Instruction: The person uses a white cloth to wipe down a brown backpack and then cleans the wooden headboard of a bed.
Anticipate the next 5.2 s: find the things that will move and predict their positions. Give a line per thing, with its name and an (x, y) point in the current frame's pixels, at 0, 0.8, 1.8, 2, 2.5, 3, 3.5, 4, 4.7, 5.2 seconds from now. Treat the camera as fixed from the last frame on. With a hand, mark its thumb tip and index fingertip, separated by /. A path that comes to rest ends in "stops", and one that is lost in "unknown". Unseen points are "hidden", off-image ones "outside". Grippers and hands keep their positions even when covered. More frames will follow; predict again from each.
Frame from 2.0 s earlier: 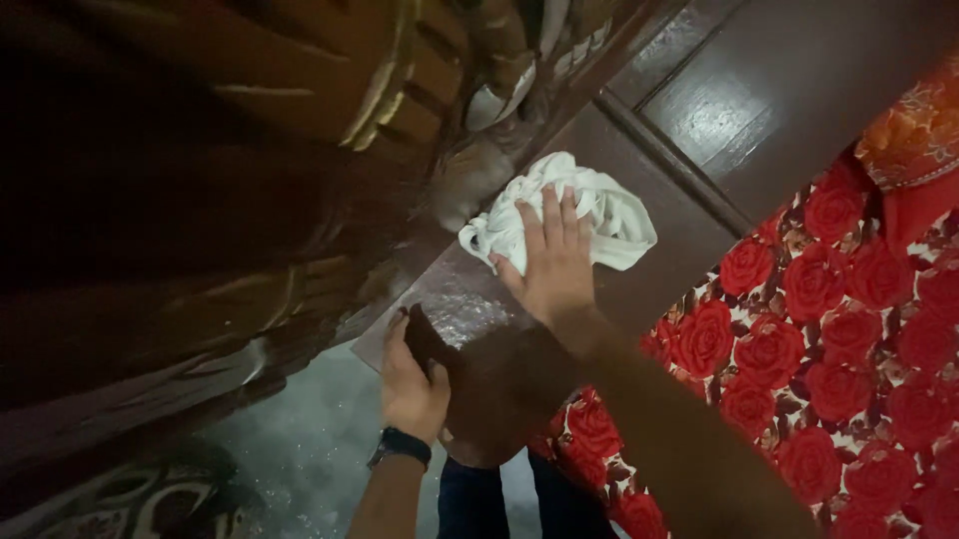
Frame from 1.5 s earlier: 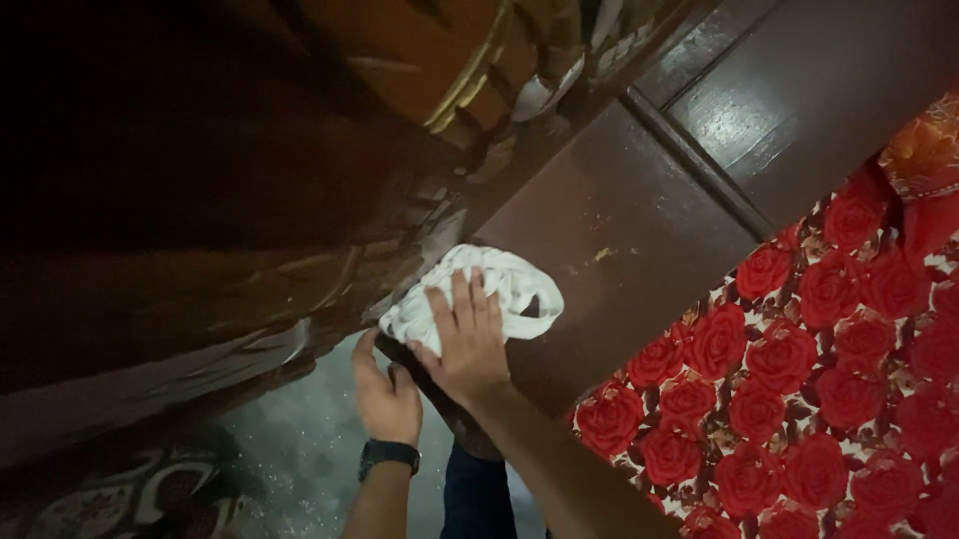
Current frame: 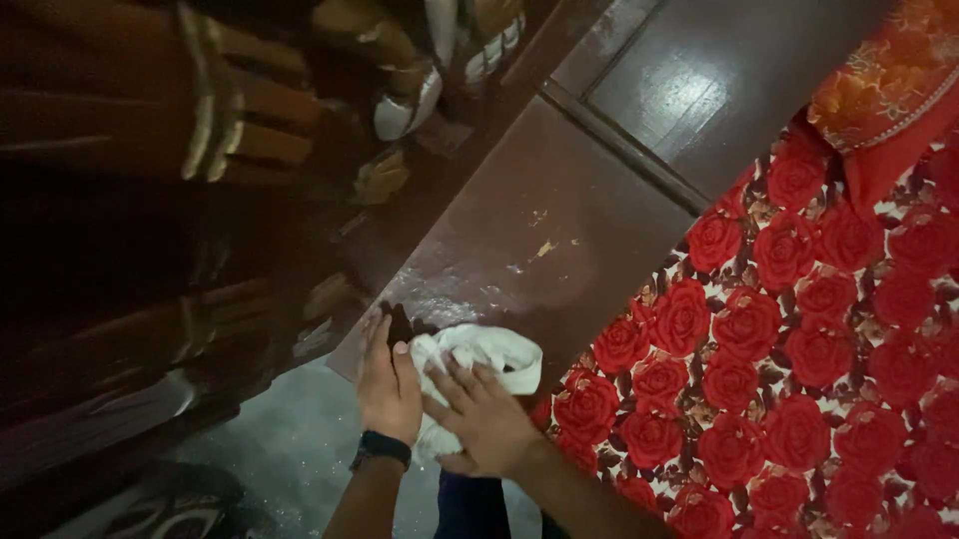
white cloth: (468, 367) (595, 245) (586, 139) (687, 101) (728, 60) outside outside (775, 16) outside outside
left hand: (398, 344)/(384, 316) (464, 293)/(454, 261) (508, 216)/(499, 178) (572, 161)/(569, 121) (631, 106)/(632, 55) (633, 99)/(631, 48) (643, 93)/(642, 41) (646, 92)/(644, 39) (647, 98)/(645, 43) (652, 94)/(639, 63)
right hand: (435, 464)/(422, 391) (542, 294)/(583, 236) (559, 171)/(600, 103) (652, 131)/(712, 70) (679, 93)/(760, 38) outside outside (716, 52)/outside outside (650, 15)/outside

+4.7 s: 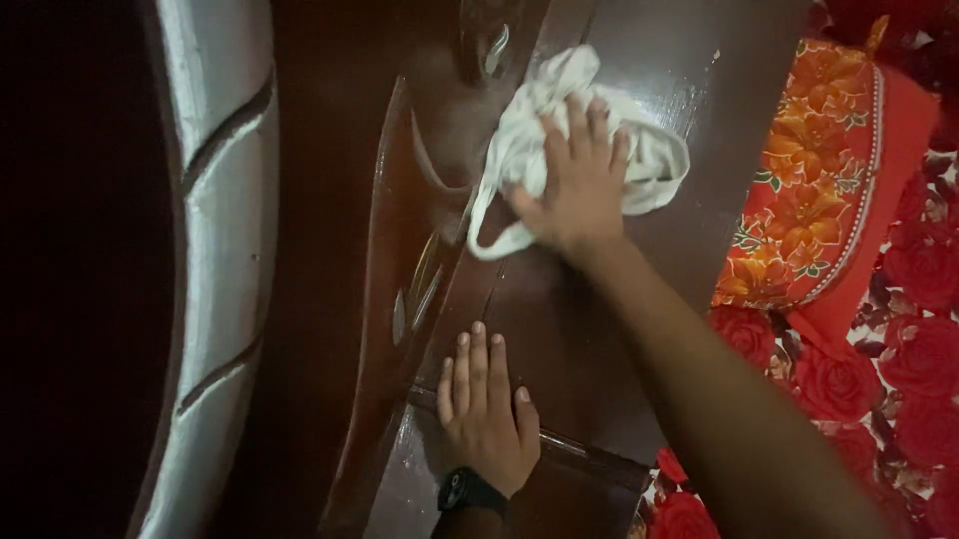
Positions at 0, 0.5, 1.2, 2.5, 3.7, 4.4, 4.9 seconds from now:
white cloth: (569, 147) (517, 261) (551, 195) (547, 189) (532, 372) (440, 80) (480, 192)
left hand: (517, 392)/(491, 335) (519, 391)/(494, 354) (519, 390)/(493, 334) (491, 393)/(458, 343) (446, 469)/(433, 396) (367, 514)/(341, 419) (377, 473)/(364, 366)
right hand: (511, 183)/(550, 113) (481, 316)/(488, 243) (502, 241)/(520, 169) (489, 225)/(525, 158) (519, 376)/(556, 330) (374, 66)/(447, 52) (454, 174)/(508, 179)

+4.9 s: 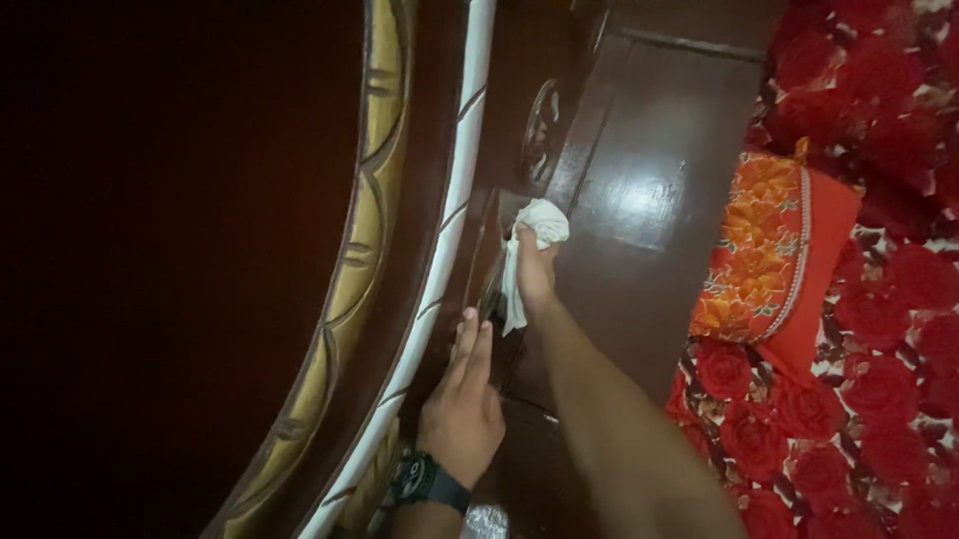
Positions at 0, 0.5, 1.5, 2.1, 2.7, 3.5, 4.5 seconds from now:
white cloth: (535, 237) (511, 318) (498, 384) (517, 216) (463, 375) (419, 355) (409, 381)
left hand: (484, 386)/(482, 319) (486, 384)/(474, 317) (488, 404)/(478, 344) (475, 429)/(461, 374) outside/(438, 513) outside outside
right hand: (522, 223)/(553, 230) (484, 345)/(478, 337) (474, 417)/(470, 388) (502, 237)/(525, 201) (470, 412)/(456, 385) (386, 381)/(415, 311) (377, 433)/(413, 338)

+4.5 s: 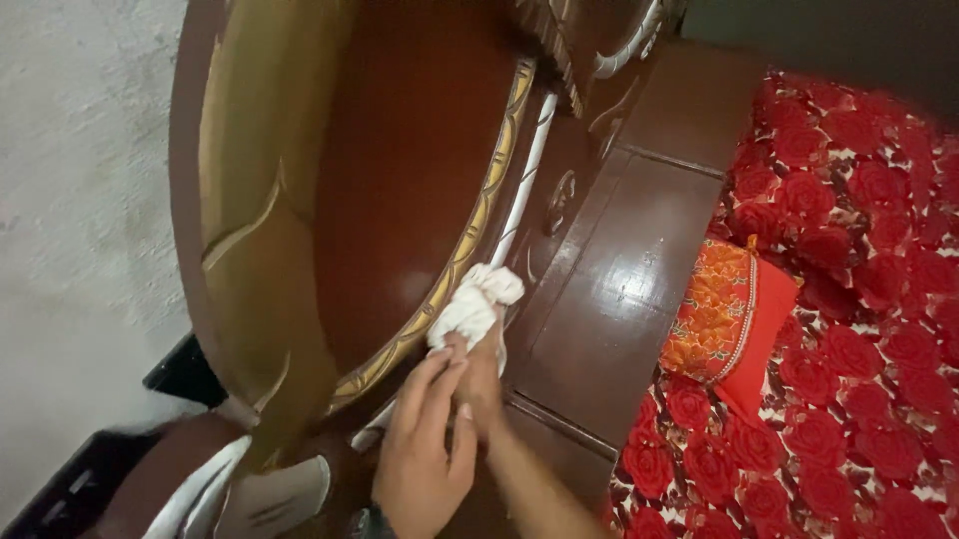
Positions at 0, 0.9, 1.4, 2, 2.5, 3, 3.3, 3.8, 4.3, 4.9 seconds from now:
white cloth: (474, 307) (503, 268) (553, 145) (504, 280) (471, 257) (503, 159) (513, 125) (451, 194) outside (395, 193)
left hand: (462, 408)/(456, 356) (471, 356)/(462, 308) (493, 375)/(481, 309) (499, 388)/(483, 322) (460, 358)/(441, 306) (469, 341)/(452, 287) (465, 351)/(454, 294) (448, 359)/(445, 336) (438, 330)/(418, 276) (322, 398)/(308, 332)
right hand: (455, 328)/(477, 287) (483, 303)/(507, 259) (540, 154)/(561, 102) (492, 311)/(505, 266) (463, 311)/(507, 227) (482, 181)/(512, 114) (492, 140)/(512, 94) (433, 222)/(447, 150) outside (370, 248)/(387, 129)

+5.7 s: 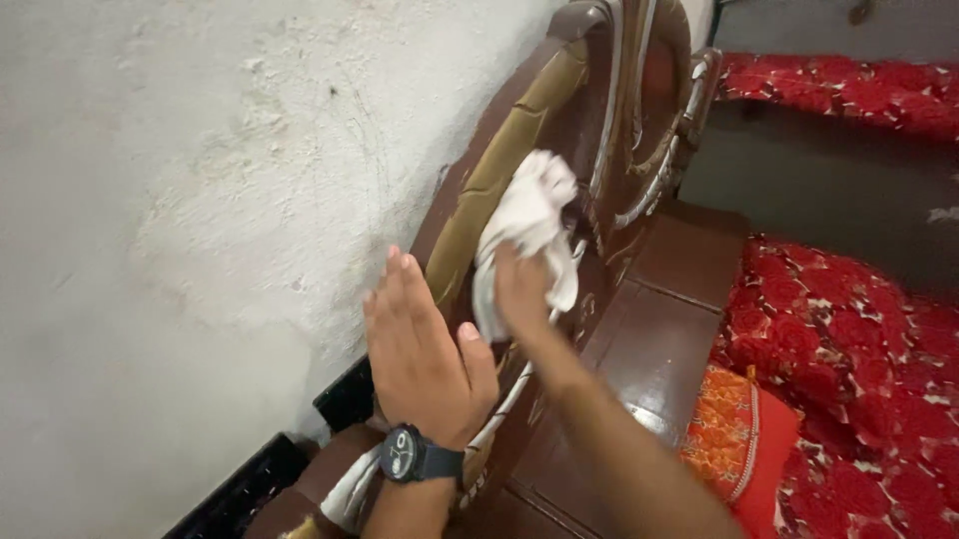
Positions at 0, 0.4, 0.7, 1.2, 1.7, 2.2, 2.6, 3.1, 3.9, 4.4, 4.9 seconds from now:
white cloth: (527, 228) (497, 347) (515, 351) (424, 314) (459, 230) (427, 363) (456, 251) (514, 139) (552, 89) (529, 122) (446, 261)
left hand: (462, 323)/(405, 257) (454, 336)/(398, 266) (408, 355)/(360, 282) (335, 393)/(316, 330) (328, 374)/(337, 320) (318, 380)/(330, 323) (351, 370)/(356, 322) (418, 309)/(390, 269) (442, 249)/(405, 204) (447, 258)/(403, 208) (413, 438)/(361, 355)
right hand: (505, 242)/(497, 254) (447, 387)/(467, 337) (497, 372)/(540, 311) (365, 369)/(409, 279) (407, 243)/(480, 154) (362, 407)/(461, 329) (409, 254)/(502, 178) (474, 123)/(566, 73) (531, 51)/(616, 41) (516, 87)/(594, 80) (390, 265)/(478, 189)

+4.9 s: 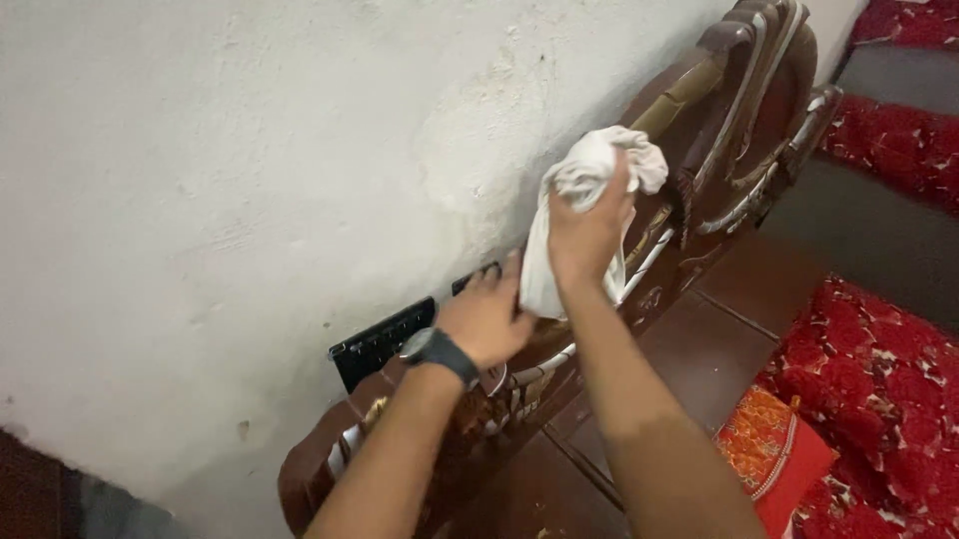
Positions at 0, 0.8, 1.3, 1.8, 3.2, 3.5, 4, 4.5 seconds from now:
white cloth: (587, 192) (460, 349) (398, 403) (354, 445) (463, 471) (458, 490) (458, 497) (564, 525)
left hand: (531, 313)/(504, 249) (423, 412)/(394, 345) (357, 467)/(366, 409) (310, 511)/(317, 470) (395, 538)/(409, 490) outside/(437, 510) outside/(504, 532) outside
right hand: (547, 186)/(625, 145) (416, 393)/(427, 324) (344, 471)/(347, 392) (296, 532)/(293, 452) (380, 521)/(402, 478) (420, 532)/(440, 489) outside/(439, 520) outside/(586, 500)

